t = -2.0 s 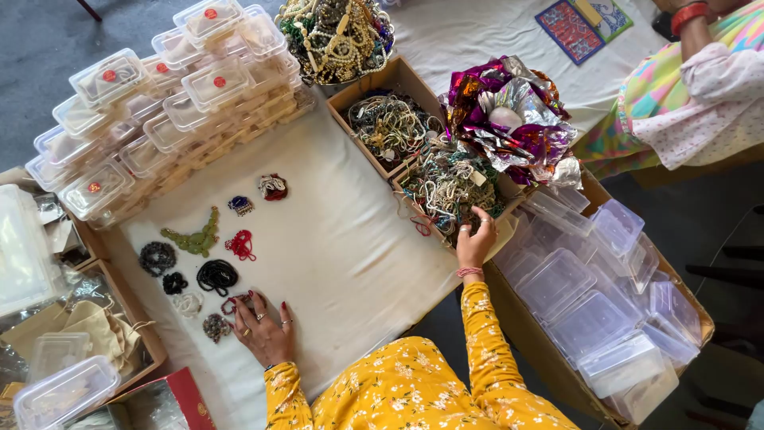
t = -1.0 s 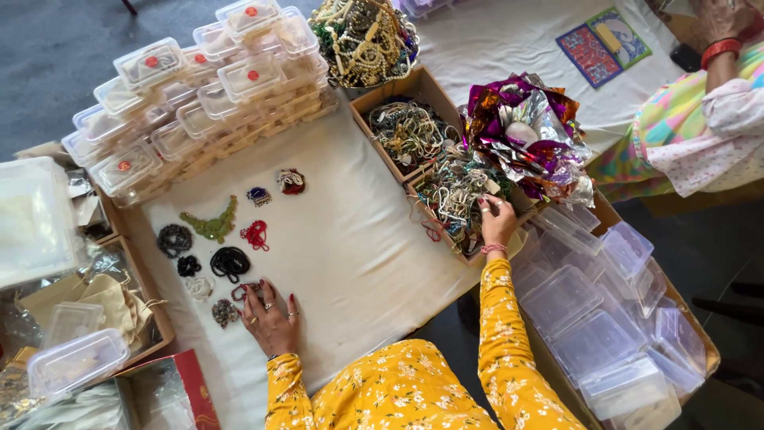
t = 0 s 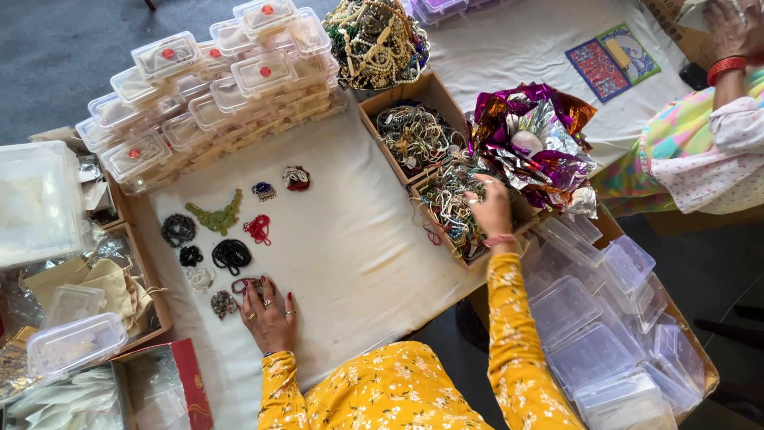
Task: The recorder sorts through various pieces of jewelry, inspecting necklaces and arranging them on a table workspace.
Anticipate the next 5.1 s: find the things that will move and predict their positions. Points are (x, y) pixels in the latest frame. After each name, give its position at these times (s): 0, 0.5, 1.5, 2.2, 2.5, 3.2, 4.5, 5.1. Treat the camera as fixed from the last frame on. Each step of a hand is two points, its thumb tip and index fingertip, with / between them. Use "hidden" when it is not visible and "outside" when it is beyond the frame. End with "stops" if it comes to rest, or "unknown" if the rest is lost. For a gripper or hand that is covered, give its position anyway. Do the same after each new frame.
olive green bead strand: hidden hidden hidden (489, 185) (399, 247) hidden (350, 283) (343, 290)
left hand: (289, 295)/(266, 278) (288, 296)/(264, 279) (287, 299)/(263, 282) (289, 302)/(260, 283) (342, 294)/(296, 261) (335, 294)/(335, 294) (331, 299)/(340, 300) (316, 310)/(312, 305)
right hand: (466, 193)/(475, 174) (471, 206)/(471, 199) (459, 194)/(457, 189) (512, 167)/(509, 159) (434, 223)/(428, 211) (333, 309)/(320, 280) (376, 275)/(371, 269) (372, 275)/(371, 273)

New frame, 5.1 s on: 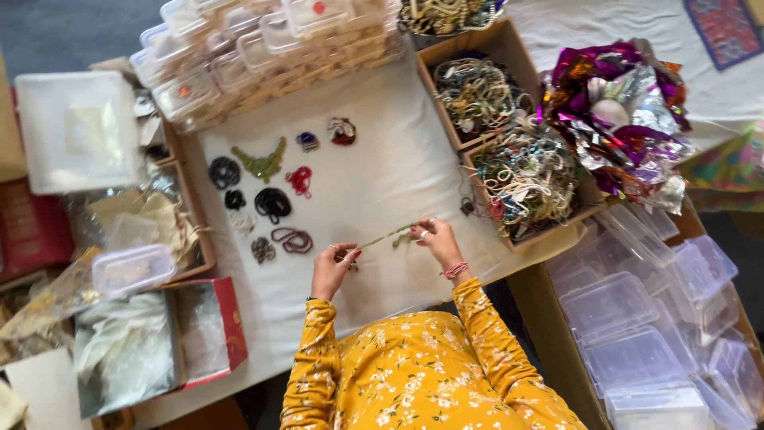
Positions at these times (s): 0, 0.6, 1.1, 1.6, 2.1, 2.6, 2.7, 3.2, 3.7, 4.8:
olive green bead strand: (384, 236) (389, 224) (394, 217) (385, 222) (382, 223) (380, 222) (379, 222) (378, 222) (376, 223) (372, 228)
left hand: (356, 251)/(353, 246) (333, 254)/(341, 251) (344, 254)/(345, 242) (351, 259)/(347, 237) (352, 256)/(346, 237) (355, 256)/(346, 236) (356, 255)/(345, 236) (358, 254)/(343, 234) stops
right hand: (415, 226)/(414, 225) (393, 239)/(401, 233) (394, 245)/(393, 242) (376, 257)/(368, 253) (370, 258)/(368, 253) (368, 257)/(377, 246) (367, 257)/(376, 246) (368, 254)/(379, 247) (372, 250)/(376, 242) (373, 247)/(370, 260)

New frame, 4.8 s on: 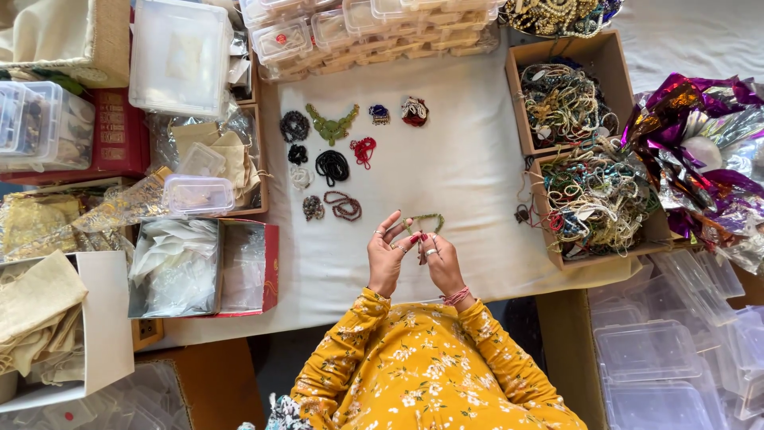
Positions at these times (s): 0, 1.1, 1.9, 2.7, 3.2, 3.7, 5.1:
olive green bead strand: (430, 217) (402, 219) (408, 203) (404, 205) (397, 205) stops
left hand: (411, 239)/(398, 213) (398, 231)/(379, 204) (379, 219)/(374, 215) (385, 221)/(373, 223) (384, 223)/(374, 221) (387, 224)/(376, 220) (391, 224)/(383, 212)
right hand: (426, 236)/(419, 248) (411, 219)/(412, 217) (447, 197)/(450, 189) (430, 195)/(431, 187) (414, 197)/(424, 192) (415, 209)/(404, 196) (400, 210)/(400, 197)

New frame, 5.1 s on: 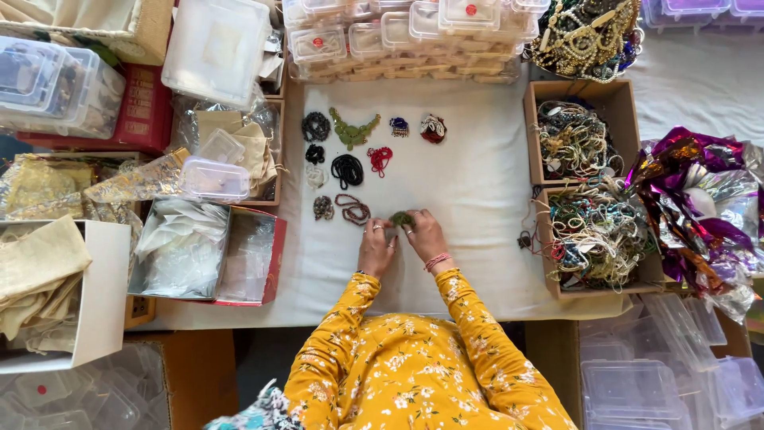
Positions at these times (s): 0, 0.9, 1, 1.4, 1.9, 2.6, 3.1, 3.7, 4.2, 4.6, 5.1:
olive green bead strand: (402, 220) hidden hidden hidden (390, 204) stops
black cord pendant necklace: hidden hidden hidden hidden hidden hidden hidden hidden hidden (656, 240) (454, 246)
tangled bunch of multicolored bead strands: hidden hidden hidden hidden hidden hidden hidden hidden (674, 226) (592, 214) (499, 217)
left hand: (395, 238)/(388, 224) (416, 239)/(392, 199) (419, 239)/(394, 199) (415, 234)/(396, 195) (440, 264)/(432, 222) (435, 258)/(432, 225) (437, 258)/(435, 226) (435, 257)/(432, 228) (435, 255)/(432, 229) (451, 242)/(459, 235) (412, 257)/(419, 252)
right hand: (405, 224)/(406, 212) (455, 246)/(449, 243) (457, 248)/(451, 244) (457, 246)/(452, 243) (472, 240)/(473, 238) (619, 230)/(612, 222) (641, 235)/(638, 224) (613, 215)/(613, 214) (745, 209)/(738, 208) (667, 230)/(656, 220) (426, 275)/(425, 266)

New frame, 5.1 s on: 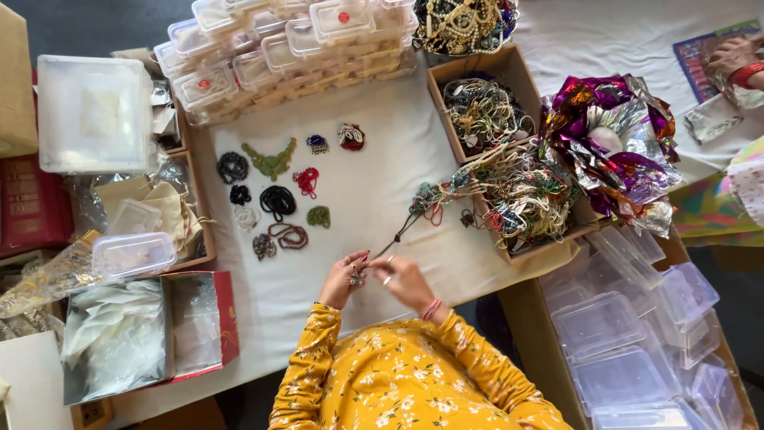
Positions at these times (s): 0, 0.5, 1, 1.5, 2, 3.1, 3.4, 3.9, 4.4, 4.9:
black cord pendant necklace: (396, 238) (391, 236) (390, 239) (402, 240) (399, 239) (399, 234) (408, 235) (430, 226) hidden hidden
tangled bunch of multicolored bead strands: (431, 198) (433, 199) (436, 203) (440, 202) (438, 200) (439, 200) (443, 208) (480, 199) (524, 169) (524, 178)
left hand: (360, 260)/(367, 253) (360, 256)/(362, 256) (352, 254)/(353, 253) (345, 264)/(354, 247) (339, 258)/(350, 242) (364, 258)/(353, 233) (414, 246)/(404, 222) (406, 239)/(407, 233) (450, 261)/(452, 255) (441, 267)/(440, 261)
right hand: (375, 274)/(371, 266) (437, 211)/(436, 203) (444, 219)/(448, 213) (446, 230)/(446, 227) (433, 225)/(433, 220) (429, 215)/(439, 199) (453, 210)/(455, 207) (519, 192)/(519, 189) (627, 144)/(631, 141) (543, 192)/(548, 183)

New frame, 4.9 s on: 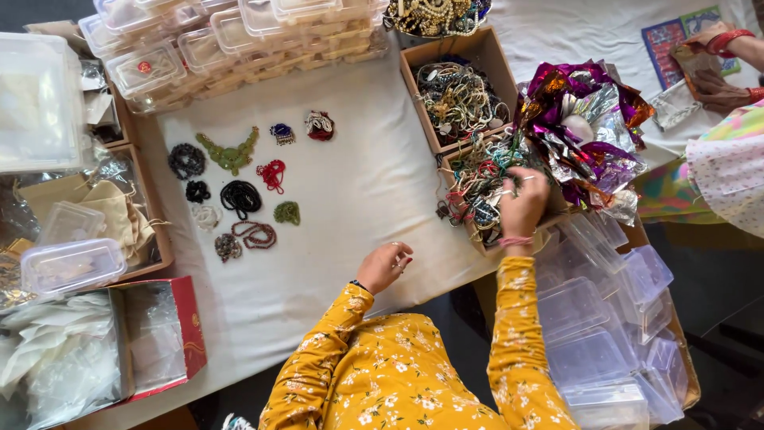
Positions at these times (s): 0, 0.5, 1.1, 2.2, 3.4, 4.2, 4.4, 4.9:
tangled bunch of multicolored bead strands: (492, 173) (491, 173) (475, 159) stops
teal blue bead strand: hidden hidden hidden (376, 206) (325, 233) stops
left hand: (409, 260)/(408, 253) (397, 259)/(397, 252) (389, 251)/(391, 246) (367, 240)/(369, 235) (294, 245)/(288, 250) (308, 249)/(298, 250) (306, 249)/(299, 250) (317, 248)/(307, 248)
right hand: (507, 180)/(512, 171) (494, 192)/(496, 191) (454, 180)/(459, 177) (404, 190)/(399, 189) (349, 222)/(352, 221) (332, 226)/(340, 218) (342, 220)/(344, 213) (329, 234)/(331, 224)

